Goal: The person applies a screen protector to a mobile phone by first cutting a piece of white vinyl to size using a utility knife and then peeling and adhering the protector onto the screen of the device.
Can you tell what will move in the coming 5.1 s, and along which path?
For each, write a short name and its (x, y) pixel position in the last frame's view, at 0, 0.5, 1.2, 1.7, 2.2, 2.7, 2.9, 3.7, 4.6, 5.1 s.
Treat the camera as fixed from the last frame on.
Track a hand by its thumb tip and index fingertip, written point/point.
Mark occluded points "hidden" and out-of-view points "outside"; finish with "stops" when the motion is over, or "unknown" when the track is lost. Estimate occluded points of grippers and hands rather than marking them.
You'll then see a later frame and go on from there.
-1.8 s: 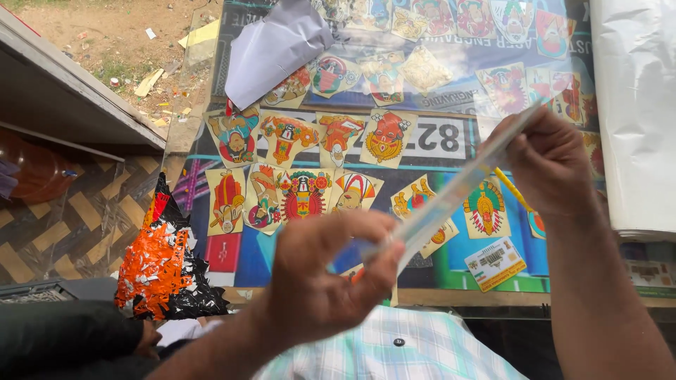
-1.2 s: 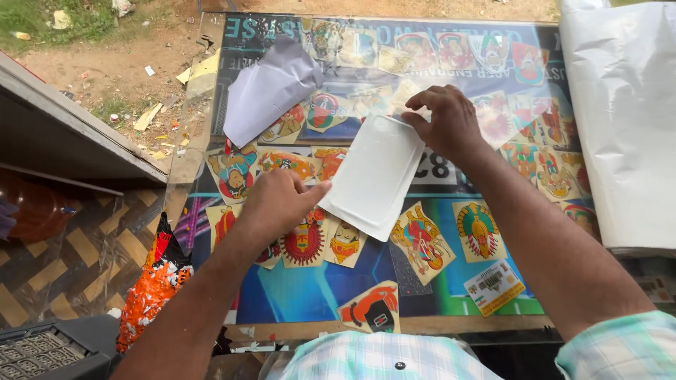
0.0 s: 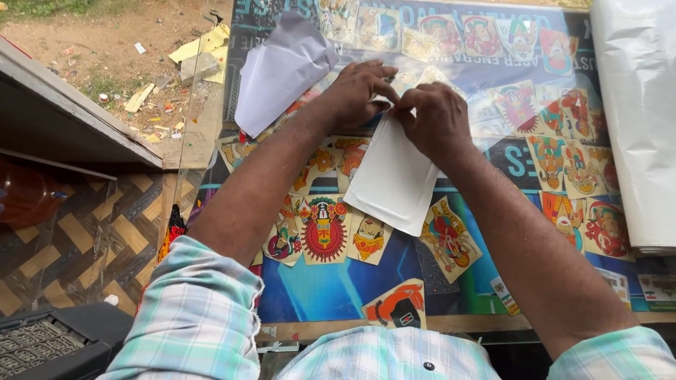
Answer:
white vinyl-covered rectangular plate: (395, 171) (404, 161) (407, 153) (402, 155) (404, 156) (411, 158) (404, 160) (407, 156) (408, 164) (406, 159)
left hand: (386, 110)/(398, 106) (397, 104)/(403, 99) (399, 109)/(405, 100) (396, 116)/(402, 100) (398, 118)/(402, 98) (395, 123)/(401, 103) (380, 158)/(387, 138) (367, 177)/(378, 143) (382, 195)/(386, 155) (442, 290)/(420, 216)
right hand: (398, 110)/(401, 111) (382, 151)/(389, 154) (369, 190)/(375, 190) (367, 169)/(375, 165) (366, 191)/(379, 186) (401, 175)/(398, 170) (391, 182)/(385, 179) (424, 209)/(394, 202) (459, 200)/(445, 200) (407, 202)/(453, 135)

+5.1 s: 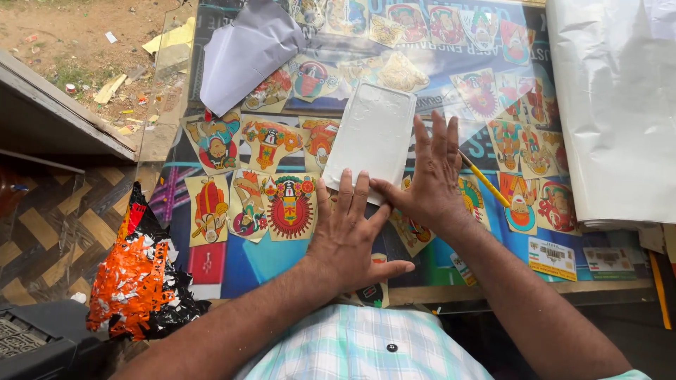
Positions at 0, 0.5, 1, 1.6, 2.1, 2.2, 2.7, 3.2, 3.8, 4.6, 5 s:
left hand: (408, 267)/(387, 197) (409, 268)/(390, 195) (408, 265)/(391, 196) (403, 263)/(390, 197) (409, 268)/(392, 196) (411, 268)/(394, 195) (403, 234)/(359, 180) (407, 248)/(361, 182) (407, 248)/(360, 183) (289, 160)/(282, 152) (322, 168)/(316, 151)
right hand: (375, 185)/(417, 118) (377, 170)/(424, 88) (398, 119)/(448, 47) (400, 98)/(445, 23) (394, 157)/(422, 87) (409, 128)/(433, 78) (377, 131)/(381, 98) (358, 132)/(360, 94) (355, 176)/(343, 154) (349, 193)/(334, 168) (347, 172)/(339, 168)

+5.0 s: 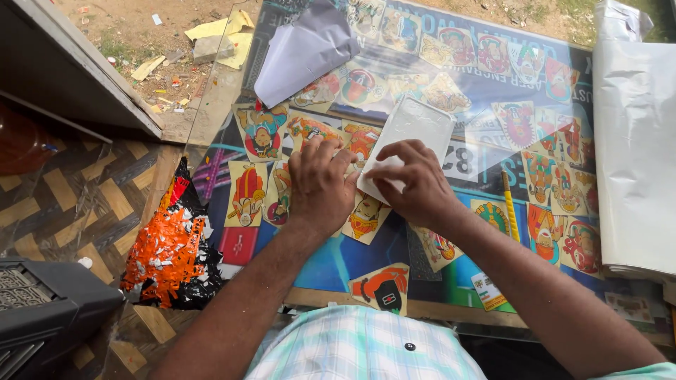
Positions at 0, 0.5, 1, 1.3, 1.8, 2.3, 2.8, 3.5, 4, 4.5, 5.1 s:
left hand: (354, 174)/(352, 157) (341, 168)/(343, 159) (360, 178)/(359, 172) (364, 182)/(360, 179) (365, 181)/(362, 176) (367, 182)/(365, 176) (378, 192)/(377, 181) (377, 194)/(381, 184) (378, 194)/(378, 180) (365, 176)/(360, 160) (393, 223)/(394, 194)
right hand: (378, 183)/(370, 177) (369, 177)/(376, 175) (379, 194)/(387, 194) (372, 181)/(379, 179) (384, 196)/(388, 194) (410, 209)/(419, 208) (396, 195)/(402, 193) (409, 208)/(417, 207) (452, 189)/(448, 185) (431, 226)/(425, 217) (434, 203)/(435, 203)

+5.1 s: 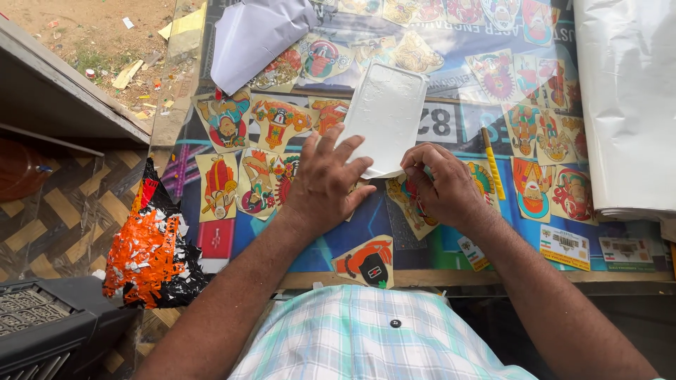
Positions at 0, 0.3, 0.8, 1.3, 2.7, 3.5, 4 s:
white vinyl-covered rectangular plate: (381, 120) (379, 123) (379, 127) (386, 118) (389, 116) (417, 167) (382, 104)
left hand: (371, 194)/(368, 164) (391, 225)/(386, 182) (399, 251)/(396, 187) (372, 181)/(352, 148) (358, 122)/(353, 102) (358, 180)/(362, 175) (348, 112)/(357, 103)
right hand: (411, 169)/(411, 168) (410, 199)/(405, 189) (384, 172)/(393, 162) (428, 143)/(428, 140) (433, 62)/(430, 65) (459, 173)/(470, 162) (475, 45)/(426, 60)

